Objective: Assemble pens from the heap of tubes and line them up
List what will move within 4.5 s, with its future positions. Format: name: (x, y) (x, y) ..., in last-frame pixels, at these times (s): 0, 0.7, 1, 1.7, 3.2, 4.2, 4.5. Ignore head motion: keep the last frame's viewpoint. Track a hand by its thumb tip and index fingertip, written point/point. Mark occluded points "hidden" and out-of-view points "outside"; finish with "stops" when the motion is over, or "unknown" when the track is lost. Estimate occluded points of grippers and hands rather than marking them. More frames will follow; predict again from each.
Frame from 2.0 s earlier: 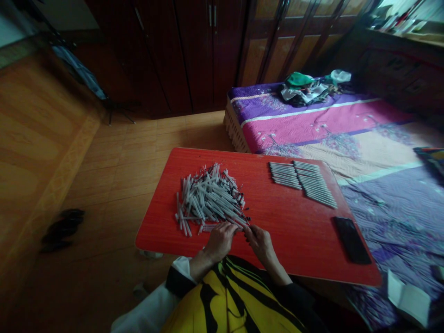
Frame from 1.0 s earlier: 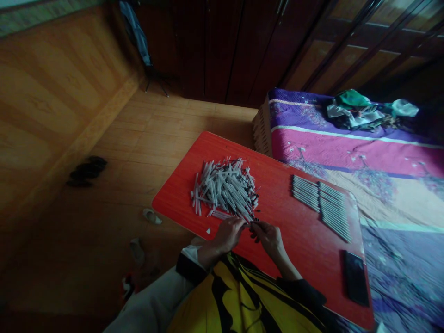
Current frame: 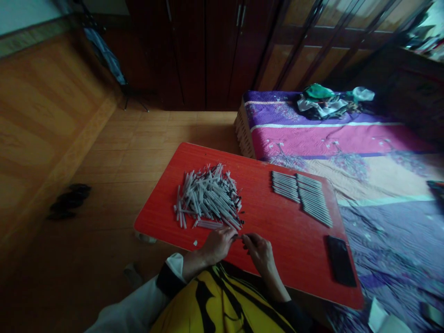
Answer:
translucent grey pen: (237, 238) (240, 240) (238, 235) (239, 227) (208, 208) (250, 205) (251, 206)
left hand: (235, 238)/(238, 238) (237, 241)/(241, 241) (235, 236)/(239, 236) (235, 232)/(241, 233) (216, 207)/(216, 205) (246, 186)/(245, 183) (246, 188)/(244, 186)
right hand: (243, 234)/(242, 240) (248, 238)/(243, 246) (246, 234)/(241, 240) (245, 227)/(244, 237) (241, 202)/(242, 208) (256, 216)/(256, 221) (256, 217)/(257, 221)

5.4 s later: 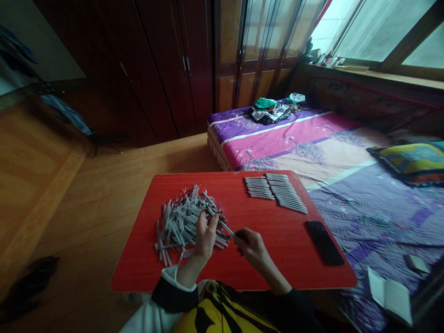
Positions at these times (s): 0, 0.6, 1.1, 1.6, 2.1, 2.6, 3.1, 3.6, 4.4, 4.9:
translucent grey pen: (228, 229) (237, 223) (261, 197) stops
translucent grey pen: hidden hidden hidden hidden hidden hidden (197, 246) (196, 252) (210, 243) (210, 243)
thin ink refill: hidden hidden hidden hidden hidden hidden hidden (219, 229) (235, 221) (225, 229)
left hand: (219, 214)/(217, 214) (234, 222)/(229, 221) (205, 254)/(200, 253) (194, 250)/(190, 248) (185, 244)/(185, 242) (188, 241)/(188, 239) (194, 234)/(196, 234) (194, 239)/(195, 239) (215, 243)/(219, 242) (215, 245)/(219, 244)
right hand: (234, 235)/(234, 241) (251, 225)/(249, 227) (271, 201)/(267, 201) (251, 208)/(252, 208) (216, 221)/(217, 219) (216, 229)/(216, 229) (213, 246)/(212, 247) (220, 228)/(220, 232) (226, 225)/(229, 222) (221, 234)/(221, 233)

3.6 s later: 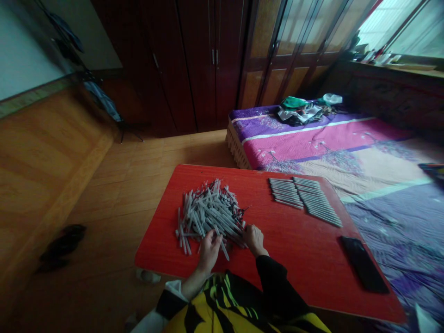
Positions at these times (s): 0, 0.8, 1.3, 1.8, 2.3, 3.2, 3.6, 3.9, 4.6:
translucent grey pen: (223, 248) (239, 241) (240, 241) (237, 245) (236, 247) (240, 244) stops
thin ink refill: (242, 228) (274, 223) (260, 230) hidden hidden hidden hidden hidden hidden
left hand: (222, 234)/(222, 234) (246, 242)/(249, 242) (245, 244)/(248, 244) (241, 248)/(244, 245) (239, 251)/(242, 248) (239, 250)/(242, 250) stops
right hand: (244, 228)/(244, 232) (264, 225)/(266, 223) (255, 234)/(254, 233) (262, 234)/(258, 235) (253, 237)/(252, 238) (247, 241)/(247, 239) (246, 241)/(246, 239) (245, 242)/(246, 241) (247, 243)/(245, 243)

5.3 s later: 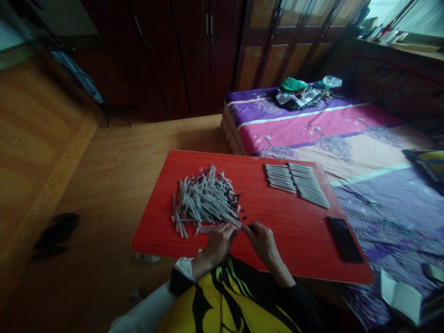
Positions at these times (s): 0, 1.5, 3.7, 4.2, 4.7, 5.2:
small black pen tip: hidden hidden (243, 211) (249, 222) (250, 225) (247, 228)
right hand: (244, 226)/(244, 230) (246, 229)/(243, 229) (243, 207)/(243, 212) (250, 221)/(252, 219) (251, 225)/(254, 223) (248, 228)/(251, 228)

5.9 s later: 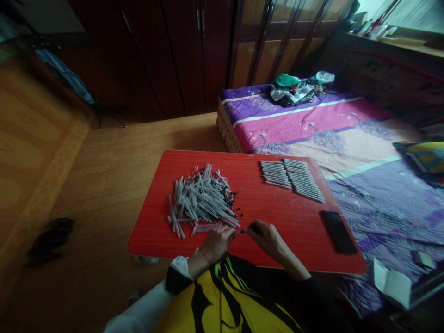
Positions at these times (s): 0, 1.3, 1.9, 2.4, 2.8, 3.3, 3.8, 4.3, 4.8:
translucent grey pen: (237, 232) (225, 216) (228, 217) (232, 219) (238, 218) (284, 198) (304, 201) (315, 201) (309, 200)
left hand: (235, 235)/(235, 237) (211, 203)/(204, 199) (218, 206)/(214, 207) (221, 208)/(218, 209) (240, 216)/(236, 214) (233, 225)/(227, 223) (237, 229)/(230, 224) (237, 229)/(230, 225) (228, 227)/(223, 225)
right hand: (249, 229)/(250, 231) (235, 221)/(234, 223) (238, 224)/(235, 225) (239, 221)/(238, 214) (242, 222)/(238, 221) (289, 204)/(286, 204) (301, 202)/(296, 200) (310, 200)/(305, 201) (282, 195)/(279, 193)

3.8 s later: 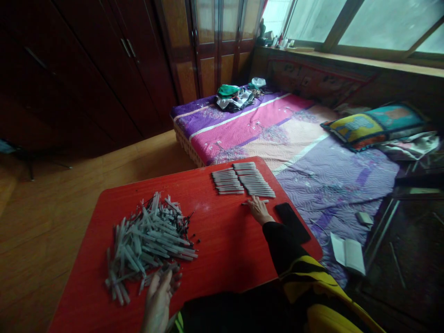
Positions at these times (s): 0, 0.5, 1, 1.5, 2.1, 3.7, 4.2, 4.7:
translucent grey pen: (255, 202) (265, 198) (260, 199) stops
translucent grey pen tube: hidden hidden hidden hidden (135, 289) hidden (157, 270) hidden
thin ink refill: hidden hidden hidden hidden (182, 228) (166, 245) (159, 250) (161, 259)
left hand: (175, 271)/(170, 265) (174, 271)/(169, 266) (158, 276)/(159, 272) (136, 288)/(139, 282) (138, 279)/(142, 274) unknown
right hand: (252, 205)/(248, 203) (259, 199)/(257, 201) (231, 204)/(230, 201) (174, 208)/(177, 208) (183, 224)/(186, 224) (163, 249)/(171, 240) (155, 252)/(165, 243) (165, 260)/(172, 248)

